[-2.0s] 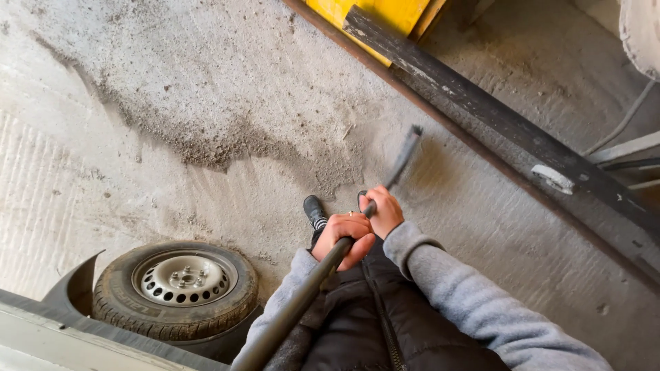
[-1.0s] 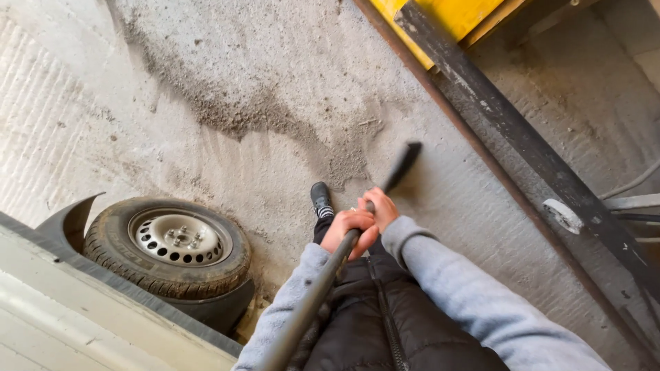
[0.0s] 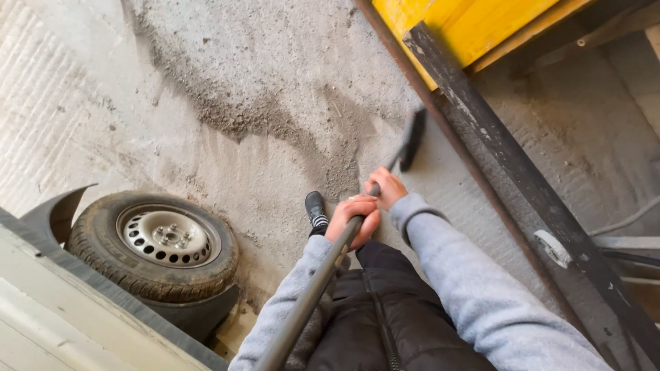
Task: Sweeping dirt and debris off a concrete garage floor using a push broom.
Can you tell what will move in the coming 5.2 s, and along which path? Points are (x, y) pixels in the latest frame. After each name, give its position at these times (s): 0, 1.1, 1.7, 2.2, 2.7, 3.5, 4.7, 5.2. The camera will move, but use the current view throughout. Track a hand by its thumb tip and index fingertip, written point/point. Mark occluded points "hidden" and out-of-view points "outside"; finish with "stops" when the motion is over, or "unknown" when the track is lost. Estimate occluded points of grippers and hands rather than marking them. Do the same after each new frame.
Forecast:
push broom with gray handle: (374, 191) (363, 108) (350, 90) (328, 72) (323, 41) (329, 6) (327, 31) (333, 55)
left hand: (380, 210)/(371, 224) (370, 99)/(359, 125) (338, 63)/(336, 88) (310, 50)/(311, 82) (316, 11)/(320, 41) outside outside/(339, 15) outside/(331, 22)
right hand: (364, 186)/(373, 187) (353, 119)/(361, 117) (355, 118)/(354, 108) (331, 97)/(337, 91) (325, 72)/(330, 66) (334, 45)/(339, 40) (325, 64)/(335, 61) (317, 71)/(324, 66)

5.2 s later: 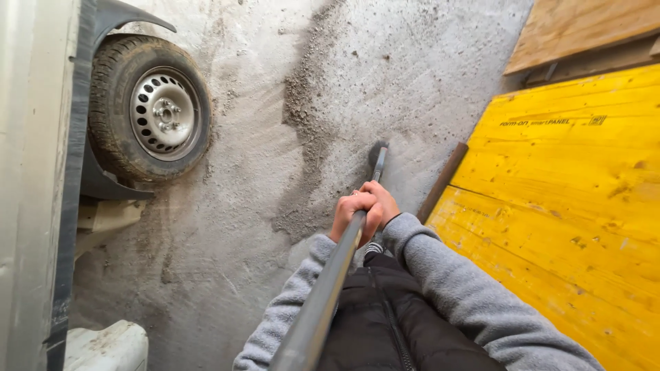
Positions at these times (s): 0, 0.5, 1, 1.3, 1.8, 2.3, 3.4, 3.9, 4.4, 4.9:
push broom with gray handle: (360, 214) (404, 215) (339, 287) (340, 296) (353, 264) (303, 299) (334, 273) (311, 289) (347, 264) (329, 272)
left hand: (379, 204)/(367, 221) (354, 234)/(362, 224) (341, 267)/(345, 269) (339, 268)/(345, 270) (360, 237)/(366, 241) (310, 276)/(309, 279) (345, 250)/(337, 246) (314, 264)/(302, 264) (351, 233)/(338, 227) (335, 253)/(325, 249)
right hand: (353, 194)/(361, 195) (379, 212)/(379, 216) (322, 311)/(332, 315) (313, 313)/(326, 317) (332, 295)/(343, 302) (290, 337)/(299, 330) (312, 315)/(327, 316) (290, 326)/(305, 332) (319, 304)/(333, 315) (315, 309)/(326, 310)

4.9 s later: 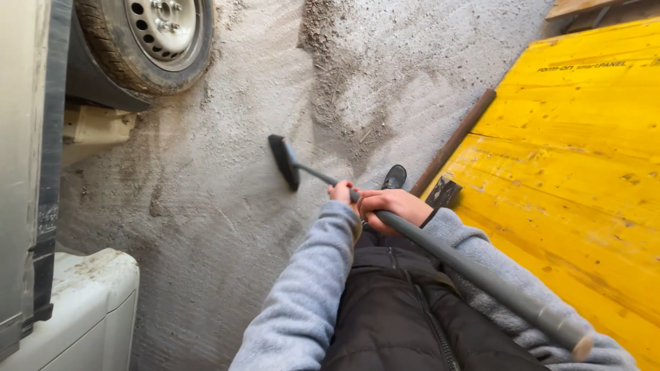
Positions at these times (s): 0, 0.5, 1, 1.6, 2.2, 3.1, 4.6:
push broom with gray handle: (355, 196) (390, 171) (370, 183) (399, 170) (432, 177) (452, 174) (435, 113)
left hand: (351, 185)/(337, 182) (381, 144)/(369, 143) (364, 167)/(354, 168) (382, 146)/(376, 146) (419, 154)/(412, 155) (432, 150)/(421, 148) (422, 97)/(417, 98)
right hand: (360, 216)/(371, 218) (399, 206)/(404, 209) (382, 197)/(391, 206) (418, 199)/(427, 208) (451, 204)/(457, 212) (483, 206)/(487, 215) (456, 130)/(460, 136)

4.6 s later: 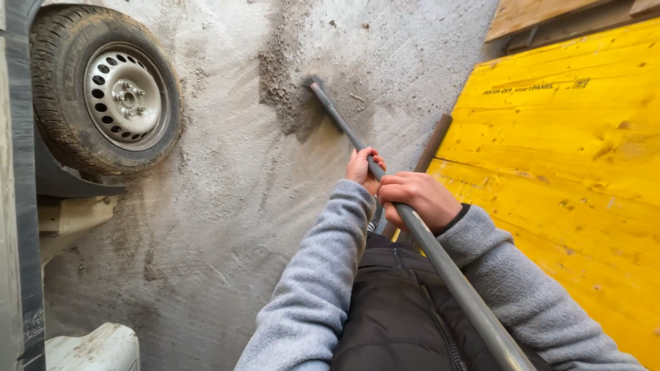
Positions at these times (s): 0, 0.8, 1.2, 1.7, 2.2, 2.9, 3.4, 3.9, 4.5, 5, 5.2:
push broom with gray handle: (377, 172) (327, 175) (338, 137) (337, 125) (325, 137) (322, 133) (317, 129) (328, 118) (267, 133) (283, 88) (297, 60)
left hand: (373, 148)/(369, 149) (332, 165)/(329, 164) (345, 125)/(341, 125) (338, 111)/(332, 113) (338, 128)/(331, 129) (337, 127)/(331, 127) (328, 123)/(320, 122) (344, 110)/(336, 107) (283, 131)/(276, 134) (306, 90)/(299, 87) (319, 59)/(313, 57)
right hand: (384, 204)/(388, 209) (331, 187)/(335, 192) (330, 151)/(332, 154) (317, 126)/(324, 137) (311, 146)/(318, 151) (311, 138)/(317, 143) (308, 136)/(313, 142) (311, 127)/(317, 132) (248, 128)/(255, 134) (257, 92)/(264, 94) (264, 57)/(270, 62)

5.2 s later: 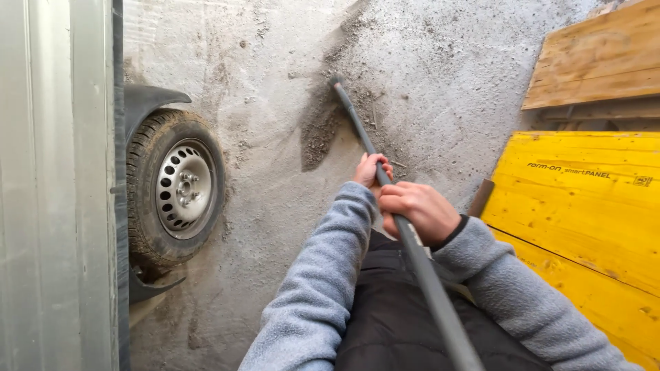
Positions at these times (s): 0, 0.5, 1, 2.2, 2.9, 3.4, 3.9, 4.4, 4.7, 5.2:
push broom with gray handle: (383, 177) (356, 188) (324, 207) (349, 234) (363, 227) (359, 212) (350, 214) (352, 186) (357, 189) (347, 150)
left hand: (387, 157)/(377, 150) (354, 172)/(355, 176) (332, 192)/(331, 197) (354, 201)/(355, 208) (364, 192)/(364, 199) (366, 184)/(365, 188) (350, 191)/(350, 195) (365, 157)/(363, 166) (362, 164)/(360, 169) (354, 149)/(352, 149)
right hand: (382, 211)/(389, 217) (375, 206)/(382, 213) (328, 229)/(334, 232) (338, 269)/(339, 294) (361, 254)/(358, 279) (352, 233)/(348, 252) (354, 232)/(351, 259) (332, 207)/(338, 227) (352, 209)/(352, 235) (352, 138)/(352, 162)

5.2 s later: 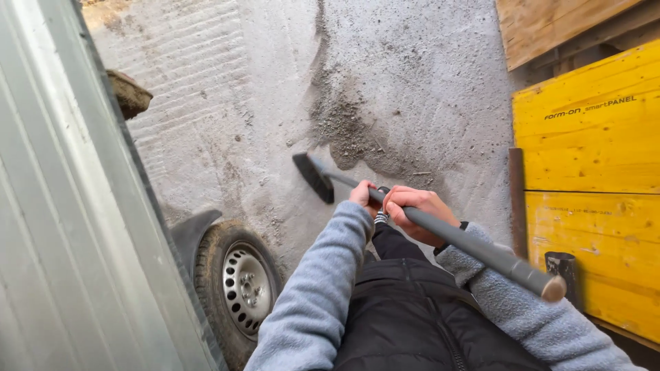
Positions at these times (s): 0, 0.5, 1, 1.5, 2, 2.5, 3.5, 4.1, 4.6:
push broom with gray handle: (377, 196) (416, 122) (380, 132) (366, 91) (340, 73) (327, 63) (390, 171) (366, 244) (304, 207)
left hand: (378, 185)/(376, 185) (401, 107)/(404, 115) (376, 139)/(374, 141) (362, 92)/(365, 99) (354, 80)/(350, 84) (337, 81)/(333, 84) (393, 187)/(390, 180) (361, 248)/(367, 241) (310, 199)/(321, 204)
right hand: (387, 199)/(397, 219) (425, 116)/(435, 135) (396, 99)/(408, 120) (361, 60)/(375, 80) (321, 47)/(331, 63) (315, 11)/(321, 33) (408, 149)/(378, 171) (379, 263)/(344, 271) (293, 214)/(268, 213)

